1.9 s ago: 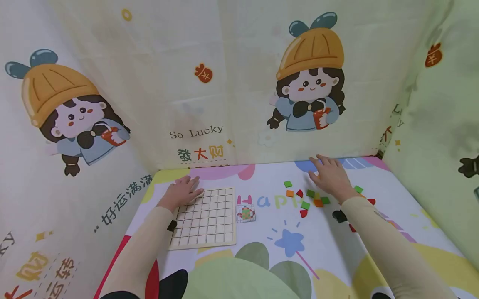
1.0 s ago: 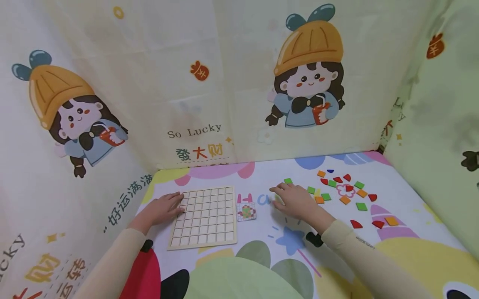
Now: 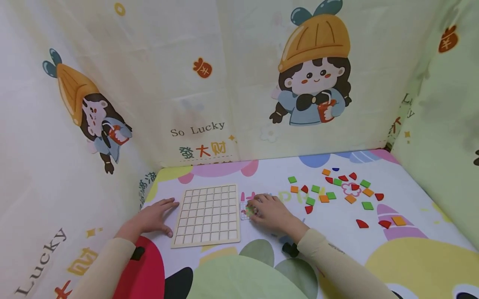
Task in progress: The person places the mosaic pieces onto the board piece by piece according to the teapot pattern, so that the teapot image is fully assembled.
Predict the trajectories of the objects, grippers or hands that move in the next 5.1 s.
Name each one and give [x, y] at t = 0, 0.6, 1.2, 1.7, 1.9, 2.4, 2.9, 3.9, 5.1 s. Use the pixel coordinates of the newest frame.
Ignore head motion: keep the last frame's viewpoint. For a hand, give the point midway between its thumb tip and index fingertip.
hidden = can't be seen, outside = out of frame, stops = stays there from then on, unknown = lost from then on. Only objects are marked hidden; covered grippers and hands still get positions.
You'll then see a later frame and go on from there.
wooden grid board: [209, 215] [209, 215] [216, 212] [224, 211] [227, 211] [236, 209] [240, 208] [245, 208] [246, 210]
teapot pattern card: [250, 210] hidden hidden hidden hidden hidden [284, 201] hidden [288, 203]
left hand: [175, 221] [176, 221] [183, 220] [192, 217] [195, 216] [205, 214] [208, 213] [213, 215] unknown
right hand: [249, 212] [242, 218] [247, 218] [254, 216] [258, 215] [267, 213] [275, 210] [276, 209] [325, 177]

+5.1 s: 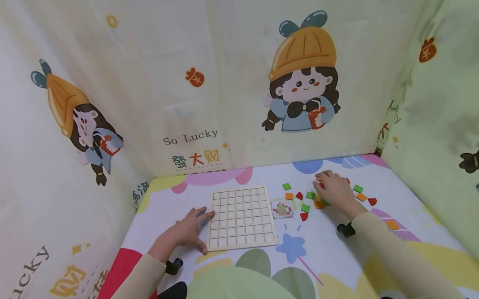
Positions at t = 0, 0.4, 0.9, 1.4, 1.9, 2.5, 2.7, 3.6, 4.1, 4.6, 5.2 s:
blue semicircle piece: hidden hidden hidden hidden hidden [312, 172] [312, 172] [307, 173] [296, 173] [279, 174] [256, 177]
right hand: [317, 182] [331, 172] [330, 178] [328, 178] [324, 179] [320, 175] [318, 175] [309, 177] [298, 176] [280, 178] [258, 180]

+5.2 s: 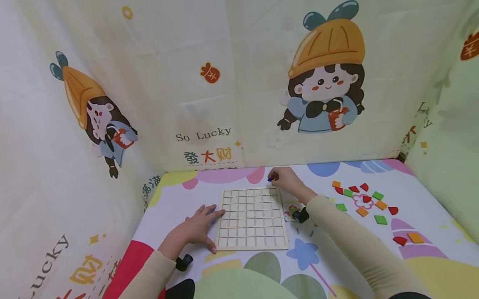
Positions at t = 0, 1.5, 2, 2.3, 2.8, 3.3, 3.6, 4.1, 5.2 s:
blue semicircle piece: [269, 179] [249, 193] stops
right hand: [271, 182] [250, 194] [250, 195] [250, 195] [254, 193] [269, 192] [278, 191] [294, 191] [309, 200]

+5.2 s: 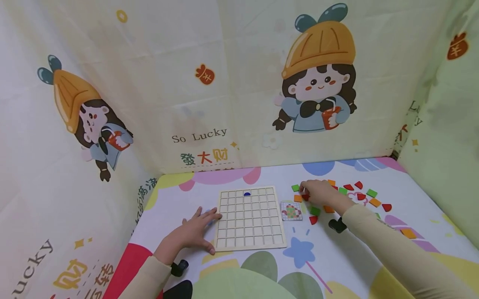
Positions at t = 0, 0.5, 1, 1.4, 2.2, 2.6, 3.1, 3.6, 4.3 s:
red quarter-circle piece: [307, 197] [305, 196] [305, 196] [302, 195] [286, 190] [277, 192] [264, 195] [252, 197] [239, 199]
right hand: [304, 199] [304, 201] [305, 201] [302, 200] [285, 196] [275, 197] [261, 198] [250, 202] [238, 202]

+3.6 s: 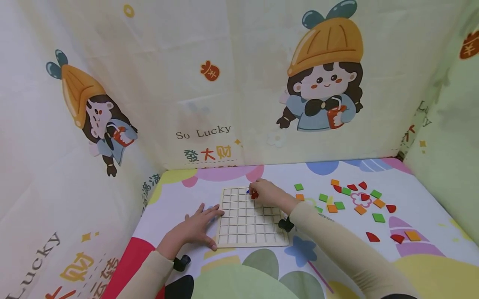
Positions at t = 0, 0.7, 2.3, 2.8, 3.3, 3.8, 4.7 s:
red quarter-circle piece: [254, 195] [242, 196] stops
orange square piece: [300, 198] [300, 198] hidden hidden hidden [299, 196] [289, 194]
right hand: [252, 200] [241, 200] [260, 194] [280, 194] [293, 198] [299, 200] [289, 197]

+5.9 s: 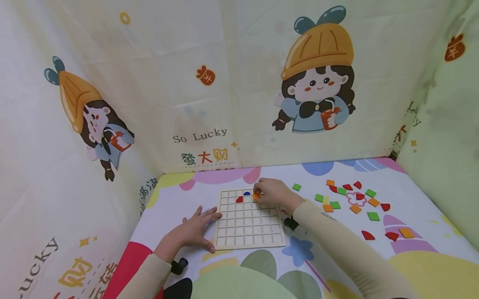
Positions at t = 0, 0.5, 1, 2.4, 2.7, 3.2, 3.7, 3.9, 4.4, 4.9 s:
orange square piece: [257, 196] [250, 197] [247, 199] stops
right hand: [256, 199] [250, 201] [247, 200] [268, 192] [282, 189] [307, 187] [327, 187] [332, 187] [335, 187] [330, 186]

